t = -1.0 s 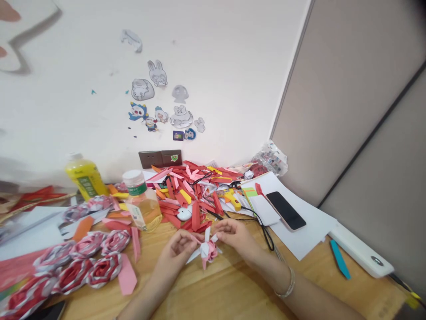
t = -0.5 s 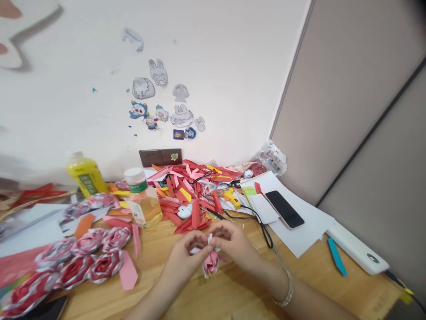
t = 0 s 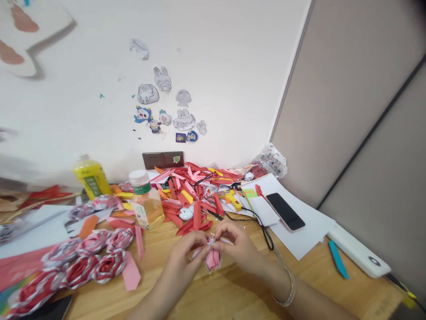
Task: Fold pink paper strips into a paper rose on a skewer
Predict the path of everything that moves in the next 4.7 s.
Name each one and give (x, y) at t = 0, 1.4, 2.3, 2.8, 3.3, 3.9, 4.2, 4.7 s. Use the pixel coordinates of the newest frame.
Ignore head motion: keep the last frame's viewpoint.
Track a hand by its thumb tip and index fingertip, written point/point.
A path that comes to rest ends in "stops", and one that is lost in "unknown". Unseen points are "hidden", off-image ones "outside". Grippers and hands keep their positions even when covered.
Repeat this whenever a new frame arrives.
pink and white paper rose with loose strip ends: (213, 258) (211, 272) (211, 266) (210, 264) (212, 260) stops
left hand: (210, 245)/(209, 249) (212, 259)/(205, 263) (207, 246)/(202, 252) (206, 245)/(201, 249) (200, 245)/(199, 247) (211, 250)/(210, 247) (212, 248)/(207, 244) (212, 249)/(209, 247)
right hand: (212, 245)/(215, 241) (212, 258)/(209, 260) (220, 254)/(201, 259) (217, 253)/(200, 259) (221, 234)/(213, 229) (212, 249)/(214, 242) (211, 248)/(211, 243) (210, 248)/(212, 248)

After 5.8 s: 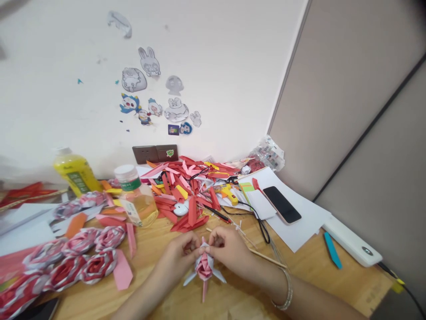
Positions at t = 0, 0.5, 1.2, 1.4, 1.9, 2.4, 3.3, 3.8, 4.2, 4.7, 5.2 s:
pink and white paper rose with loose strip ends: (204, 266) (205, 273) (206, 273) (204, 275) (203, 273) (202, 265) (201, 263) (200, 250) (196, 231) (191, 222) (207, 227)
left hand: (208, 248)/(198, 254) (206, 259)/(201, 264) (207, 262)/(202, 270) (207, 260)/(204, 263) (204, 250)/(198, 255) (205, 242)/(197, 251) (203, 241)/(196, 252) (198, 234)/(194, 242) (189, 227)/(185, 234) (192, 229)/(190, 237) (198, 251)/(196, 259)
right hand: (205, 251)/(210, 248) (207, 262)/(204, 257) (207, 261)/(205, 261) (207, 262)/(206, 261) (204, 262)/(201, 269) (203, 250)/(199, 265) (204, 244)/(198, 261) (209, 234)/(201, 231) (209, 233)/(208, 223) (220, 214)/(219, 220) (214, 224)/(214, 226)

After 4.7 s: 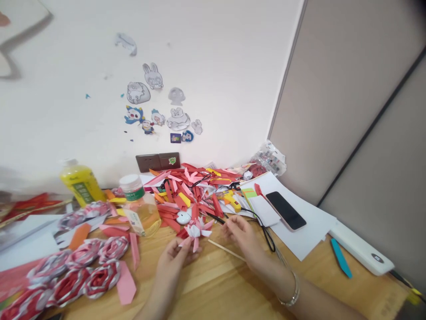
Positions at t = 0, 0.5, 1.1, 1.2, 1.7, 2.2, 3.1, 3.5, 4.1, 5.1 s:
pink and white paper rose with loose strip ends: (195, 231) (211, 236) (206, 260) (208, 261) (210, 268) (211, 266) (211, 270) (211, 273) (209, 278) (212, 283)
left hand: (196, 239)/(194, 247) (202, 261)/(201, 270) (202, 245)/(208, 239) (203, 247)/(210, 240) (207, 250)/(210, 250) (209, 253)/(209, 249) (212, 254)/(207, 253) (212, 256)/(204, 259) (214, 260)/(204, 265) (207, 258)/(208, 268)
right hand: (223, 222)/(223, 229) (218, 233)/(218, 234) (214, 249)/(208, 242) (215, 250)/(209, 241) (210, 253)/(212, 247) (212, 252)/(213, 249) (211, 256)/(211, 254) (211, 260)/(211, 255) (211, 263)/(212, 260) (212, 271)/(207, 269)

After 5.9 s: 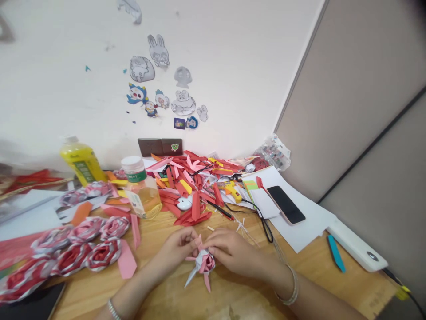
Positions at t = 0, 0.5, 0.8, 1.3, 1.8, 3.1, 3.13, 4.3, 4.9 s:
pink and white paper rose with loose strip ends: (205, 261) (203, 258) (198, 230) (207, 219) (205, 238) (210, 252) stops
left hand: (205, 238)/(198, 248) (203, 232)/(197, 244) (189, 220)/(188, 228) (199, 234)/(199, 239) (193, 225)/(198, 230) (206, 238)/(207, 238) (206, 238)/(207, 238) (203, 247)/(208, 248) (203, 249)/(209, 250)
right hand: (208, 248)/(198, 256) (213, 249)/(200, 255) (218, 226)/(214, 225) (213, 224)/(211, 229) (216, 234)/(210, 235) (208, 241)/(207, 242) (208, 241)/(207, 240) (210, 245)/(210, 245) (211, 247)/(210, 248)

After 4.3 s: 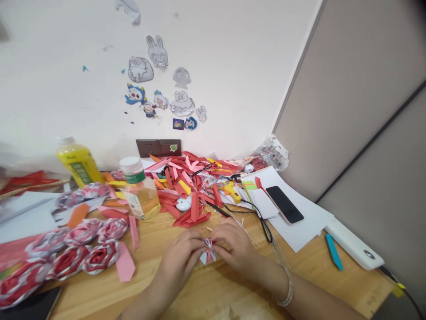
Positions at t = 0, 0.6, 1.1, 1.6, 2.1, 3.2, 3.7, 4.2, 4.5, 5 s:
pink and white paper rose with loose strip ends: (208, 253) (208, 255) (207, 257) (207, 262) (207, 260) (204, 276) (203, 272) (204, 268) (206, 268) (207, 271)
left hand: (203, 248)/(207, 249) (203, 251)/(209, 251) (204, 249)/(206, 251) (207, 247)/(207, 257) (203, 248)/(209, 250) (207, 254)/(201, 261) (209, 254)/(199, 261) (206, 252)/(202, 261) (209, 254)/(206, 261) (211, 254)/(203, 258)
right hand: (209, 246)/(210, 247) (210, 248)/(209, 249) (206, 251)/(210, 246) (206, 251)/(210, 246) (207, 249)/(210, 245) (205, 260)/(210, 255) (206, 256)/(213, 258) (208, 254)/(206, 255) stops

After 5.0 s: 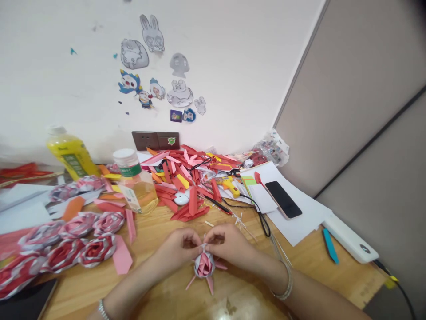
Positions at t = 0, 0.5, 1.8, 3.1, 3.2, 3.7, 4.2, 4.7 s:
pink and white paper rose with loose strip ends: (204, 264) (201, 266) (198, 252) (200, 248) (200, 248) (202, 252) (204, 232) (202, 237)
left hand: (209, 248)/(201, 252) (202, 237)/(201, 243) (197, 228)/(195, 238) (197, 226)/(193, 240) (197, 226)/(194, 239) (199, 226)/(196, 238) (186, 216)/(197, 219) (205, 246)/(208, 225)
right hand: (204, 249)/(202, 249) (202, 247)/(199, 250) (205, 247)/(193, 250) (207, 243)/(196, 238) (207, 246)/(194, 241) (208, 241)/(195, 247) (214, 221)/(210, 228) (210, 226)/(206, 226)

